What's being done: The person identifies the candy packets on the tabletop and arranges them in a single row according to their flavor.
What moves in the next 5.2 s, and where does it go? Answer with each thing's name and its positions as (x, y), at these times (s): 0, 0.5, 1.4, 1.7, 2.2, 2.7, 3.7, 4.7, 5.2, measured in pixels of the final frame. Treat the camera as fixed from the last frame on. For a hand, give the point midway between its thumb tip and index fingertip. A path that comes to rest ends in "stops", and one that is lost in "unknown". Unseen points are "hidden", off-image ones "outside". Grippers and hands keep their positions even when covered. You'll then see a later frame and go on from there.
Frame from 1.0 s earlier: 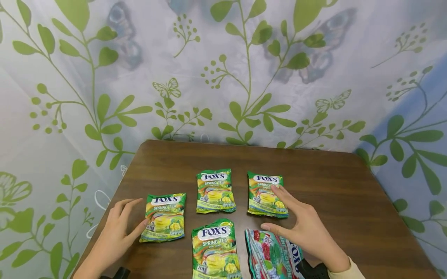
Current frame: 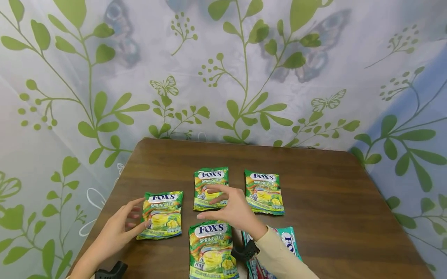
green Fox's Spring Tea candy packet: (161, 215) (161, 215) (162, 216) (161, 216) (160, 212) (157, 190) (153, 167) stops
left hand: (151, 212) (153, 212) (156, 215) (155, 215) (153, 210) (149, 188) (146, 164) stops
right hand: (204, 202) (184, 208) (172, 214) (172, 214) (171, 210) (167, 190) (165, 169) (168, 171) (166, 173)

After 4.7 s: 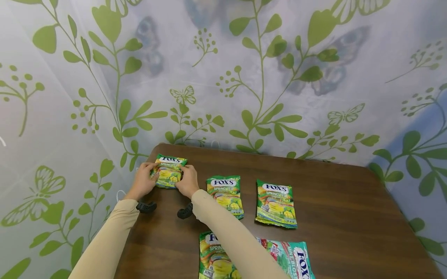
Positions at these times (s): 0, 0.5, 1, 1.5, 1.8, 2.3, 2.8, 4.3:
left hand: (161, 170) (162, 169) (167, 171) (177, 182) (183, 187) (197, 198) (207, 199) (218, 198)
right hand: (181, 175) (180, 177) (179, 187) (191, 208) (197, 215) (211, 219) (229, 208) (234, 199)

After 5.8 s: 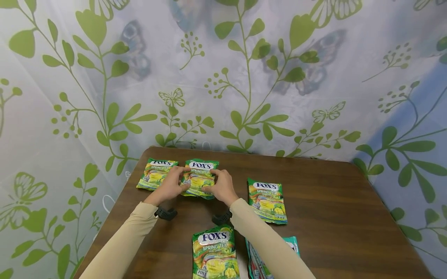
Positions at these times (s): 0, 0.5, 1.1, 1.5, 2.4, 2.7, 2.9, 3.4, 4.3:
left hand: (193, 177) (188, 175) (188, 175) (188, 174) (195, 178) (199, 185) (203, 191) (220, 207) (250, 211)
right hand: (209, 180) (203, 178) (203, 178) (203, 178) (210, 181) (211, 189) (213, 196) (228, 207) (257, 203)

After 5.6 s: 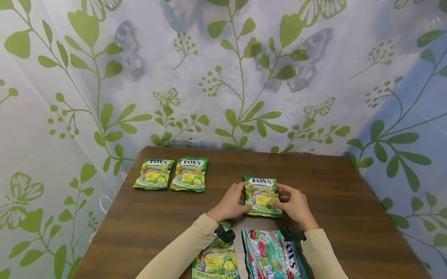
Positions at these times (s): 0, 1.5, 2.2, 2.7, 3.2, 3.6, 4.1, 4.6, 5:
green Fox's Spring Tea candy packet: (262, 197) (260, 196) (244, 185) (235, 181) (231, 178) stops
left hand: (254, 194) (255, 193) (239, 182) (230, 178) (226, 176) (225, 176) (225, 176) (226, 176) (226, 180)
right hand: (275, 194) (271, 195) (255, 184) (245, 178) (241, 176) (240, 177) (239, 177) (240, 179) (239, 182)

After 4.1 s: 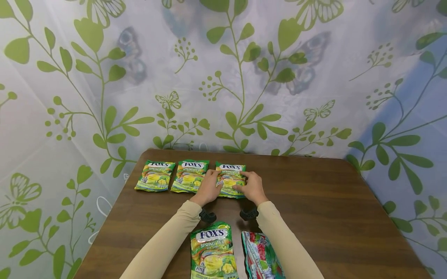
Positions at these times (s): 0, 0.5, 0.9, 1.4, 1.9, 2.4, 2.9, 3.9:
left hand: (225, 178) (226, 178) (226, 182) (221, 198) (210, 210) (200, 228) (200, 242) (204, 248)
right hand: (240, 180) (240, 181) (239, 184) (238, 200) (236, 213) (234, 229) (229, 243) (224, 250)

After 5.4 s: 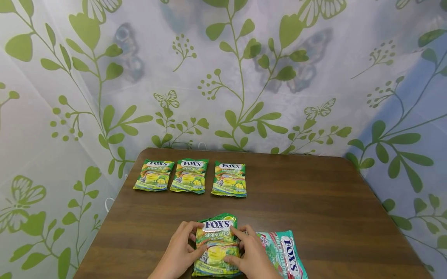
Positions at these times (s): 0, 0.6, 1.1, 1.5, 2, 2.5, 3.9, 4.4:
green Fox's Spring Tea candy packet: (217, 246) (234, 225) (246, 212) (256, 203) (263, 193) (268, 183) stops
left hand: (210, 238) (228, 217) (239, 204) (249, 194) (257, 185) (262, 177) stops
right hand: (229, 243) (247, 225) (259, 211) (268, 202) (276, 192) (279, 183) stops

